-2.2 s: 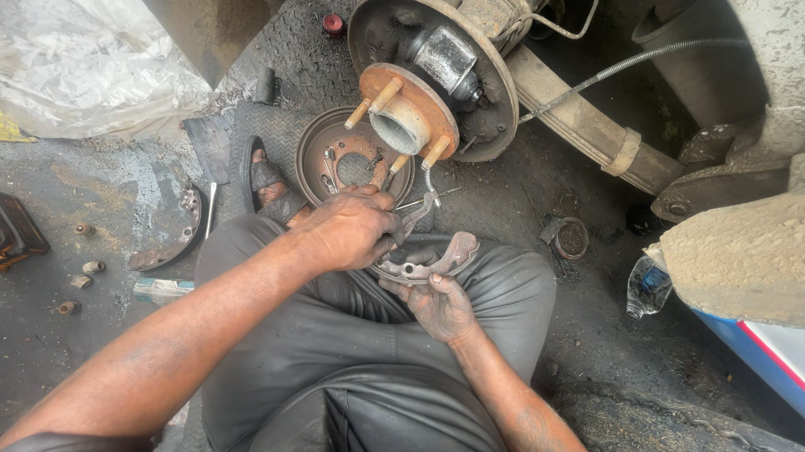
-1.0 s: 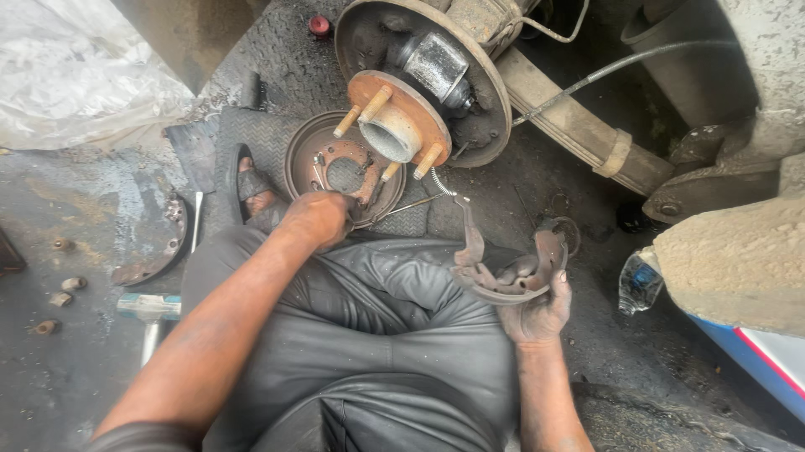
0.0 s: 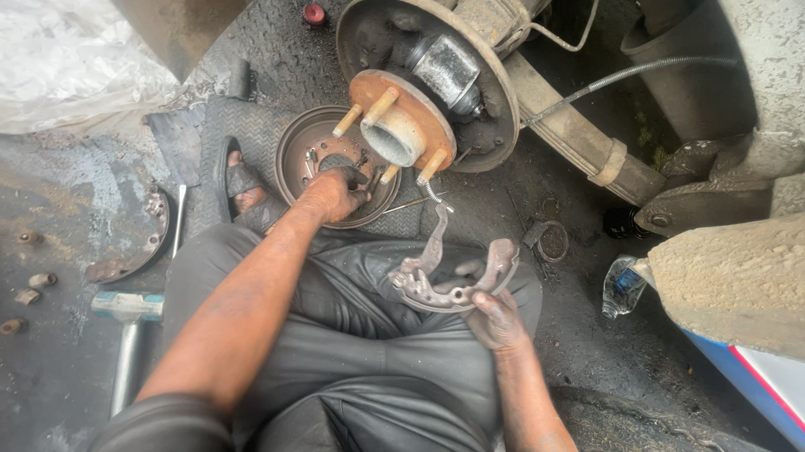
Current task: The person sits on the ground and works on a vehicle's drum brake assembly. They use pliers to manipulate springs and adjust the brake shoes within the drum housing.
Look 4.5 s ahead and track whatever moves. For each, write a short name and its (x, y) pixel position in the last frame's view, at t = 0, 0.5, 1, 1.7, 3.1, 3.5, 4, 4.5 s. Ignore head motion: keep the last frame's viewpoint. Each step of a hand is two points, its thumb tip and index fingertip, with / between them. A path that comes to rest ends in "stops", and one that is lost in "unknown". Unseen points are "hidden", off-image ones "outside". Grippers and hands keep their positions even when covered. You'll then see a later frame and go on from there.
curved brake shoe with lever: (458, 296) (412, 286) (373, 297) (344, 293) (351, 276) (346, 266) (354, 273) (354, 273)
left hand: (366, 198)/(359, 182) (368, 281)/(366, 251) (341, 253)/(342, 225) (340, 265)/(343, 222) (178, 420)/(166, 386) (263, 449)/(248, 418) (251, 346)/(240, 330) (426, 264)/(425, 249)
right hand: (472, 295)/(459, 270) (423, 296)/(408, 283) (399, 350)/(401, 330) (350, 263)/(356, 231) (359, 220)/(377, 212) (355, 231)/(365, 203) (419, 236)/(432, 224) (463, 188)/(482, 185)

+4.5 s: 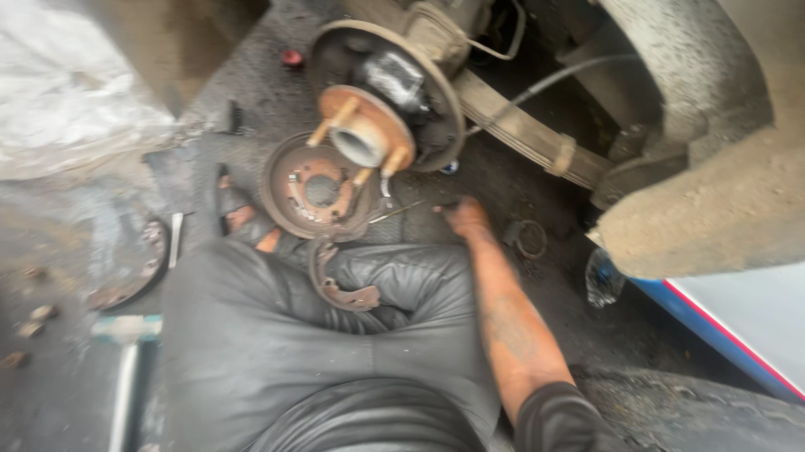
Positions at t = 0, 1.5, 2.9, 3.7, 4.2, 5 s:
curved brake shoe with lever: (323, 281) (336, 288) stops
left hand: (391, 273)/(390, 260) (331, 265)/(318, 220) (330, 272)/(331, 226) (333, 265)/(331, 227) (329, 263)/(323, 232) (323, 265)/(326, 227)
right hand: (433, 210)/(451, 206) (410, 220)/(421, 221) (421, 226)/(419, 216) (413, 218)/(423, 225) (421, 227)/(432, 227) (422, 229)/(428, 222)

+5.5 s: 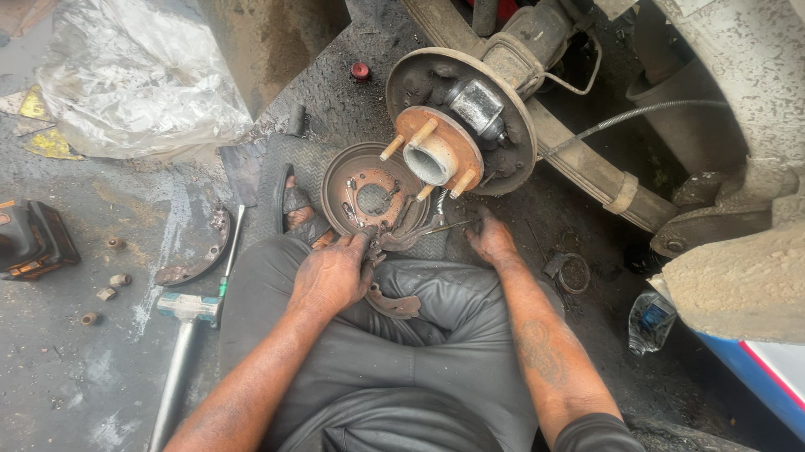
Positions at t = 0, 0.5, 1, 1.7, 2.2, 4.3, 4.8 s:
thin metal rod tool: (447, 227) (442, 228) (446, 225) (456, 223) (463, 220) hidden hidden
right hand: (465, 233)/(473, 208) (451, 235)/(462, 237) (457, 229)/(469, 226) (463, 227)/(475, 223) (461, 224)/(480, 233) unknown

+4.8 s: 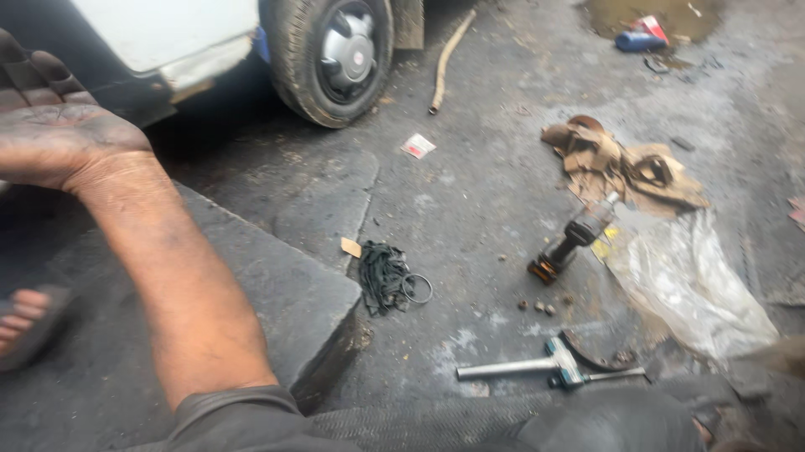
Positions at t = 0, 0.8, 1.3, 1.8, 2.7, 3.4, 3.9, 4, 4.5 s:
blue-handled pliers: hidden (550, 280) outside outside outside outside outside outside outside
left hand: outside (514, 366)/(500, 361) outside outside outside stops

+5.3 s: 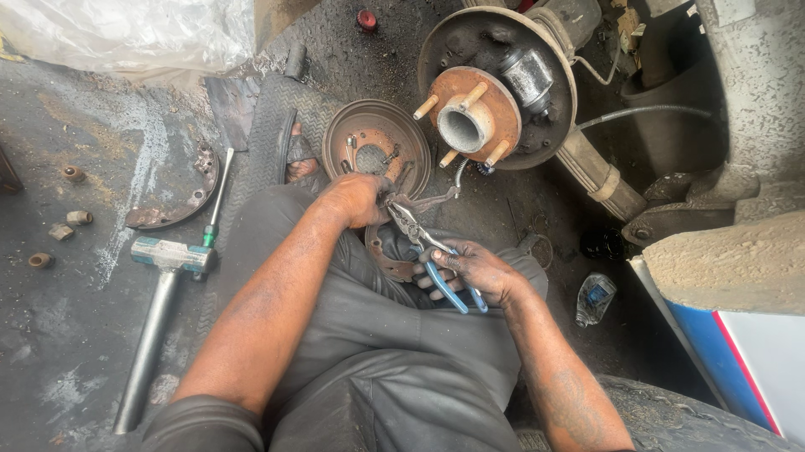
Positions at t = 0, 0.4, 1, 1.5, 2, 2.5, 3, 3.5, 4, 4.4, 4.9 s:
curved brake shoe with lever: (375, 249) (376, 249) (376, 249) (374, 245) (378, 235) (378, 230) (383, 230) (390, 232) (394, 232) (393, 235) (393, 244)
blue-handled pliers: (431, 252) (427, 254) (424, 256) (429, 265) (420, 268) (416, 262) (419, 262) (426, 268) (429, 271) (426, 269) (414, 260)
left hand: (386, 223)/(390, 191) (384, 223)/(390, 192) (382, 223)/(389, 190) (380, 215)/(384, 188) (386, 203)/(383, 194) (381, 206)/(379, 201) (382, 206)/(380, 201) (382, 213)/(380, 204) (377, 235)/(384, 202) stops
right hand: (433, 250)/(422, 258) (427, 250)/(422, 263) (419, 254)/(417, 264) (437, 268)/(418, 268) (434, 267)/(413, 268) (431, 266)/(416, 263) (433, 264)/(416, 263) (439, 269)/(424, 266) (438, 270)/(425, 269) (436, 268)/(423, 267) (424, 260)/(408, 255)

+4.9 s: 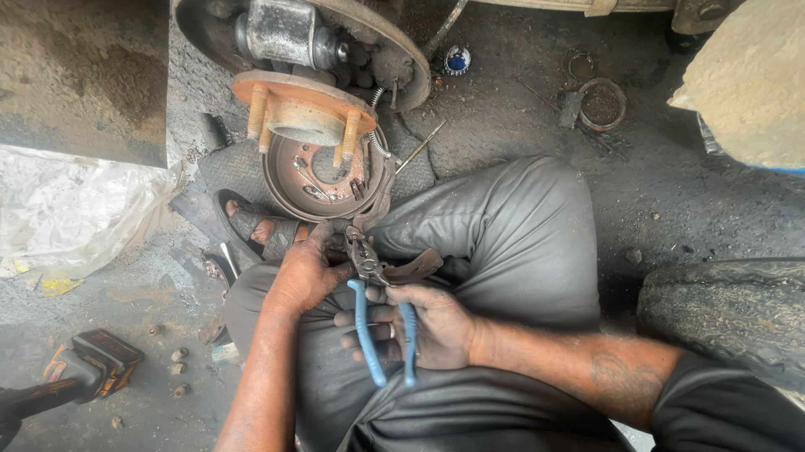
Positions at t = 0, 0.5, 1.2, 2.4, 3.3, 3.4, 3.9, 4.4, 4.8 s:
curved brake shoe with lever: (376, 264) (380, 262) (364, 252) (365, 257) (366, 256) (366, 257) (366, 256) (369, 257) (386, 261)
blue-handled pliers: (376, 293) (384, 293) (396, 278) (404, 282) (405, 279) (404, 279) (407, 279) (415, 280) (440, 213)
left hand: (353, 270)/(347, 229) (357, 267)/(351, 228) (362, 266)/(350, 227) (360, 269)/(350, 231) (360, 266)/(349, 232) (360, 266)/(349, 232) (361, 265)/(351, 229) (361, 262)/(346, 218) (368, 245)/(346, 216)
right hand: (391, 282)/(362, 297) (392, 282)/(366, 302) (415, 268)/(381, 276) (428, 284)/(386, 290) (424, 275)/(392, 279) (423, 277)/(393, 280) (420, 286)/(393, 283) (427, 293)/(407, 280) (469, 259)/(450, 229)

